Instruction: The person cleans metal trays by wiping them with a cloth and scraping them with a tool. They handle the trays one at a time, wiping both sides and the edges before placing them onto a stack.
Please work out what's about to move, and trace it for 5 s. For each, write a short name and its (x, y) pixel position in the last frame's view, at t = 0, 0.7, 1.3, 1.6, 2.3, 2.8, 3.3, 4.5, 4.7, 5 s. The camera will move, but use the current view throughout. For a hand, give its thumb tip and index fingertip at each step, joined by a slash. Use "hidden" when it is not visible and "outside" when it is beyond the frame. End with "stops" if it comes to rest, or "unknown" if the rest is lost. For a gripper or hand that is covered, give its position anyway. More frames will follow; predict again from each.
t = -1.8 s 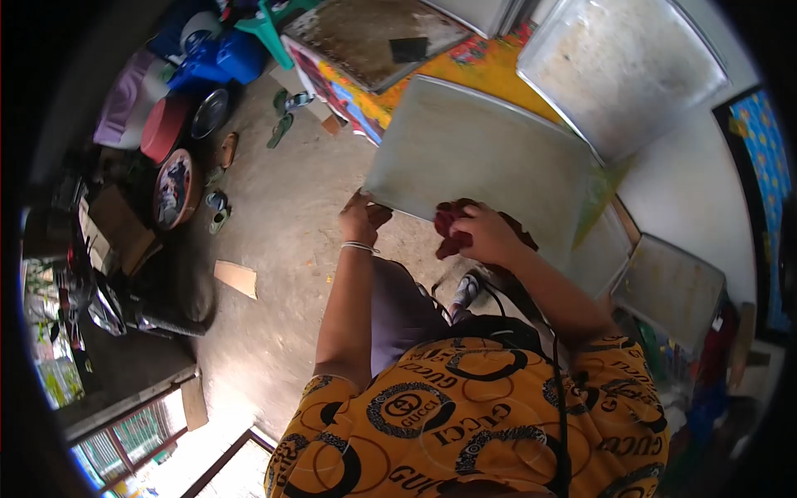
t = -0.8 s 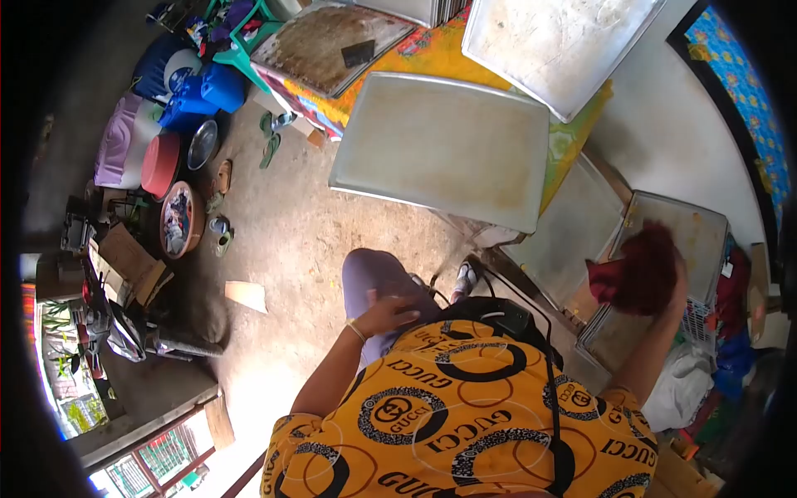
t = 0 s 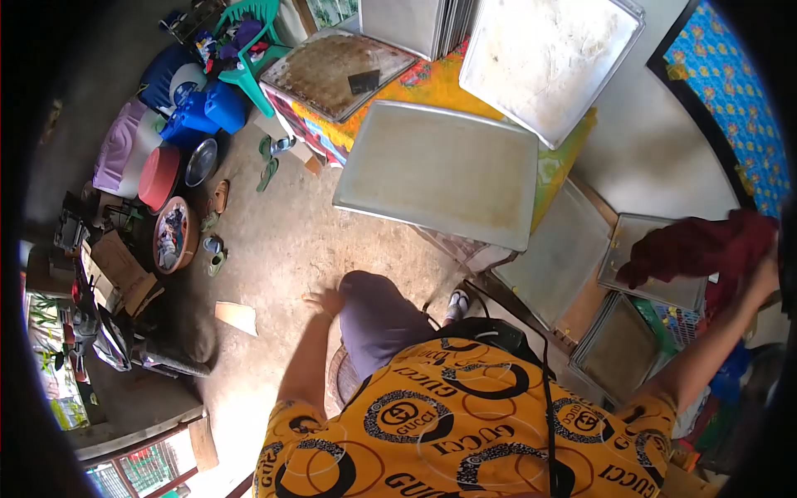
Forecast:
metal baking tray: (441, 169) (441, 169) (441, 169) (441, 169) (441, 169) (445, 149) (428, 151) (441, 160) (439, 164) (433, 163)
dark red cloth: (704, 253) (541, 211) (490, 247) (540, 242) (495, 222) (504, 199) (477, 142) (520, 263) (539, 199) (515, 157)
left hand: (359, 298)/(349, 277) (554, 242)/(563, 200) (466, 247)/(483, 233) (410, 243)/(437, 234) (467, 218)/(479, 208) (443, 226)/(463, 203) (442, 226)/(463, 204) (442, 234)/(459, 203) (361, 184)/(345, 173) (343, 179)/(344, 191)
right hand: (764, 231)/(761, 223) (661, 154)/(643, 134) (592, 229)/(555, 216) (555, 208)/(532, 202) (489, 240)/(501, 199) (480, 197)/(498, 166) (450, 134)/(473, 111) (510, 249)/(515, 234) (537, 175)/(545, 169) (501, 139)/(529, 131)

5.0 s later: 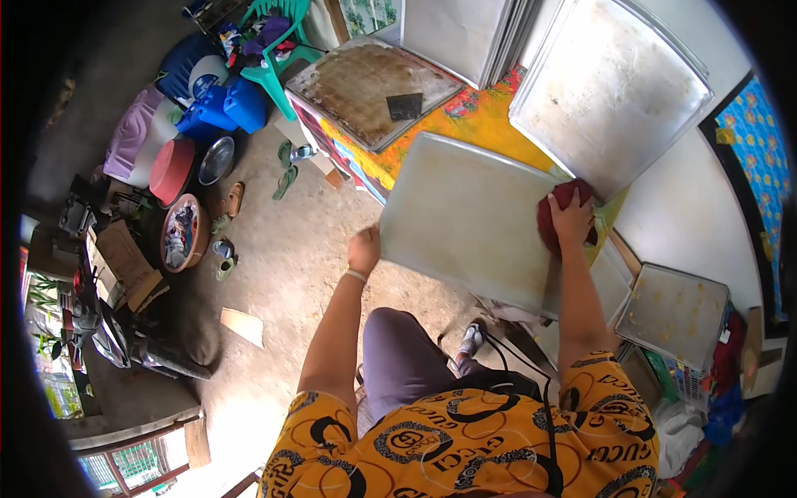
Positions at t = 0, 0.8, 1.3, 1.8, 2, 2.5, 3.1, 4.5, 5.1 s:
metal baking tray: (479, 218) (481, 223) (488, 231) (488, 231) (488, 231) (492, 233) (571, 215) (525, 217) (565, 167)
dark red cloth: (563, 217) (388, 250) (555, 308) (616, 339) (595, 322) (588, 316) (516, 269) hidden hidden
left hand: (378, 223)/(376, 234) (345, 233)/(374, 243) (381, 236)/(381, 255) (417, 378)/(396, 358) (394, 377)/(410, 378) (370, 270)/(400, 256) (473, 308)/(480, 232) (550, 369)/(529, 329) unknown
right hand: (551, 196)/(580, 189) (374, 267)/(372, 232) (555, 333)/(549, 309) (628, 332)/(629, 317) (616, 313)/(606, 306) (605, 303)/(602, 291) (444, 372)/(471, 334) unknown

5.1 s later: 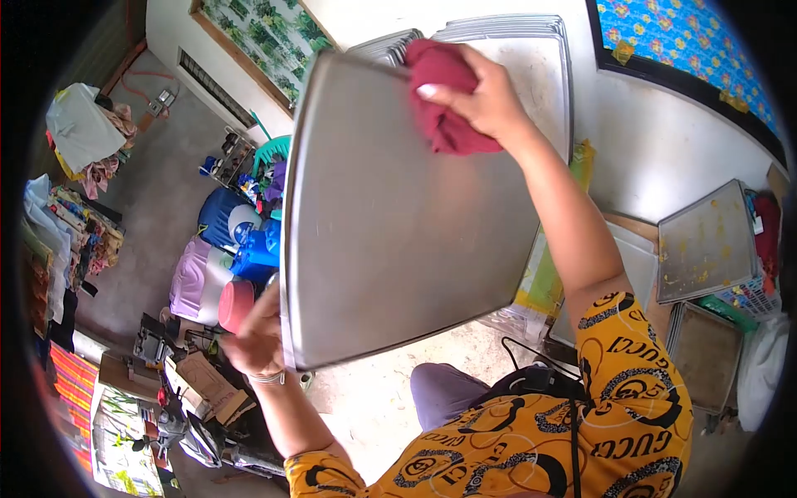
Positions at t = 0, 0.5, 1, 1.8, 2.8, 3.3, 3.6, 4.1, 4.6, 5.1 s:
metal baking tray: (398, 212) (462, 234) (422, 270) (399, 275) (410, 263) (345, 266) (365, 264) (414, 122) (508, 96) (512, 115)
dark red cloth: (448, 100) (340, 269) (500, 130) (505, 243) (438, 202) (511, 216) (543, 251) stops
left hand: (222, 343)/(281, 276) (394, 320)/(388, 318) (384, 333)/(375, 328) (341, 329)/(348, 337) (349, 335)/(367, 318) (281, 380)/(292, 345) (273, 377)/(283, 343) (327, 290)/(332, 267) (444, 388)/(430, 376) (441, 387)/(429, 375)
right hand: (424, 91)/(434, 56) (353, 296)/(326, 249) (492, 116)/(505, 104) (502, 229)/(516, 223) (419, 245)/(427, 212) (499, 237)/(512, 214) (515, 227)/(514, 203) (575, 110)/(553, 107) (571, 79)/(575, 85) (556, 110)/(576, 104)

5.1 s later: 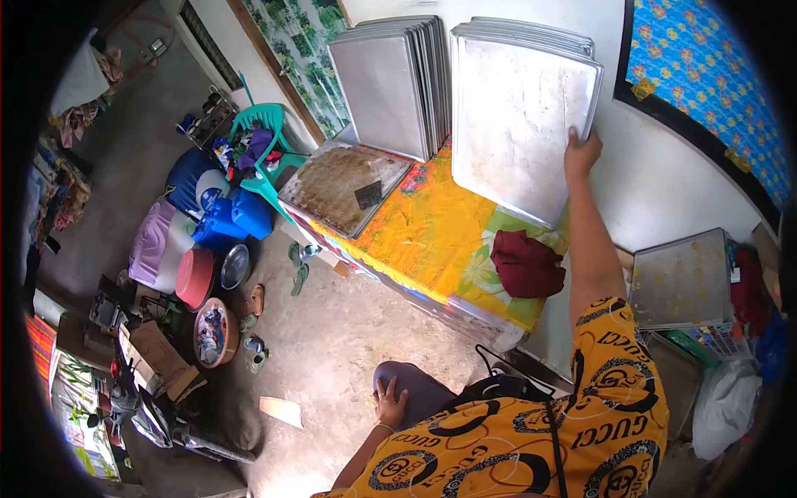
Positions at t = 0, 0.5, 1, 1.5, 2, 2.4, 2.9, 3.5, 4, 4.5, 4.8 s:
metal baking tray: (519, 124) (519, 127) (518, 128) (513, 123) (516, 146) stops
grey metal baking tray: (555, 326) (555, 326) (555, 326) (555, 326) (555, 326) (596, 301) (597, 300) (646, 267) (615, 315) (620, 299) (345, 396)
left hand: (408, 391)/(395, 377) (407, 391)/(395, 376) (408, 390)/(397, 375) (403, 390)/(391, 376) (376, 403)/(370, 405) (410, 392)/(404, 375) (411, 392)/(384, 389) (412, 390)/(386, 385) (388, 380)/(370, 377) (446, 333)/(456, 324) (379, 349)/(416, 342)
right hand: (569, 130)/(589, 128) (565, 229)/(588, 214) (539, 197)/(538, 156) (537, 178)/(531, 148) (598, 334)/(607, 328) (573, 371)/(579, 376) (581, 366)/(589, 374) (623, 343)/(624, 353) (650, 346)/(655, 342) (721, 378)/(713, 371) (599, 340)/(591, 338)

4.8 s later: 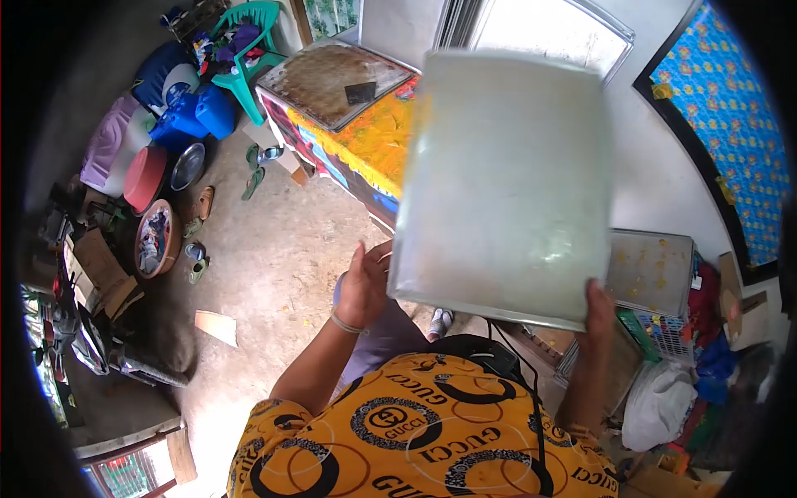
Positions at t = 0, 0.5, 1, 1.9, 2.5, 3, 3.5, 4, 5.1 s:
grey metal baking tray: (504, 187) (417, 218) (414, 205) (347, 167) (398, 192) (402, 217) (383, 220) (369, 201) (352, 180)
black square scraper: (360, 92) (360, 92) (360, 92) (366, 93) (487, 192) (437, 301) (430, 299) (422, 278) (401, 275)
left hand: (362, 241)/(402, 242) (340, 268)/(366, 263) (360, 275)/(371, 274) (349, 280)/(369, 275) (357, 278)/(384, 270) (404, 293)/(416, 289) (408, 294)/(421, 290) (397, 283)/(410, 280) (406, 293)/(412, 288)
right hand: (593, 279)/(582, 278) (507, 247)/(502, 257) (510, 210)/(518, 190) (370, 100)/(382, 105) (499, 189)/(491, 187) (446, 325)/(432, 305) (435, 326)/(428, 299) (436, 300)/(420, 279) (425, 297)/(401, 281)

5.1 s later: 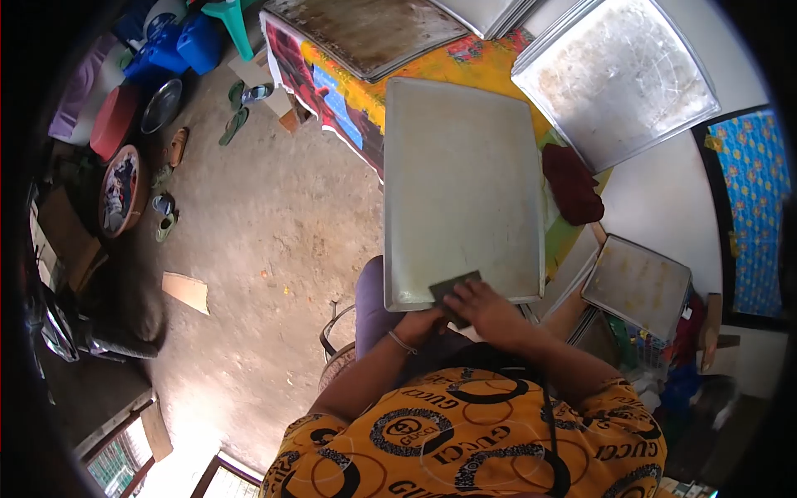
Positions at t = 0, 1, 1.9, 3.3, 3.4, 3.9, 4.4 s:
grey metal baking tray: (462, 193) (526, 234) (532, 233) (500, 234) (505, 236) (488, 227) (499, 231)
black square scraper: (456, 294) (478, 190) (526, 250) (523, 235) (522, 231) (521, 225) (511, 235)
left hand: (449, 307)/(454, 300) (480, 323)/(488, 335) (503, 310)/(510, 304) (465, 318)/(471, 340) (466, 319)/(477, 337) (447, 312)/(460, 324) (461, 316)/(471, 326)
right hand: (474, 317)/(449, 296) (463, 202)/(466, 202) (507, 269)/(508, 264) (514, 249)/(518, 239) (509, 247)/(512, 239) (508, 243)/(511, 235) (494, 255)/(501, 239)

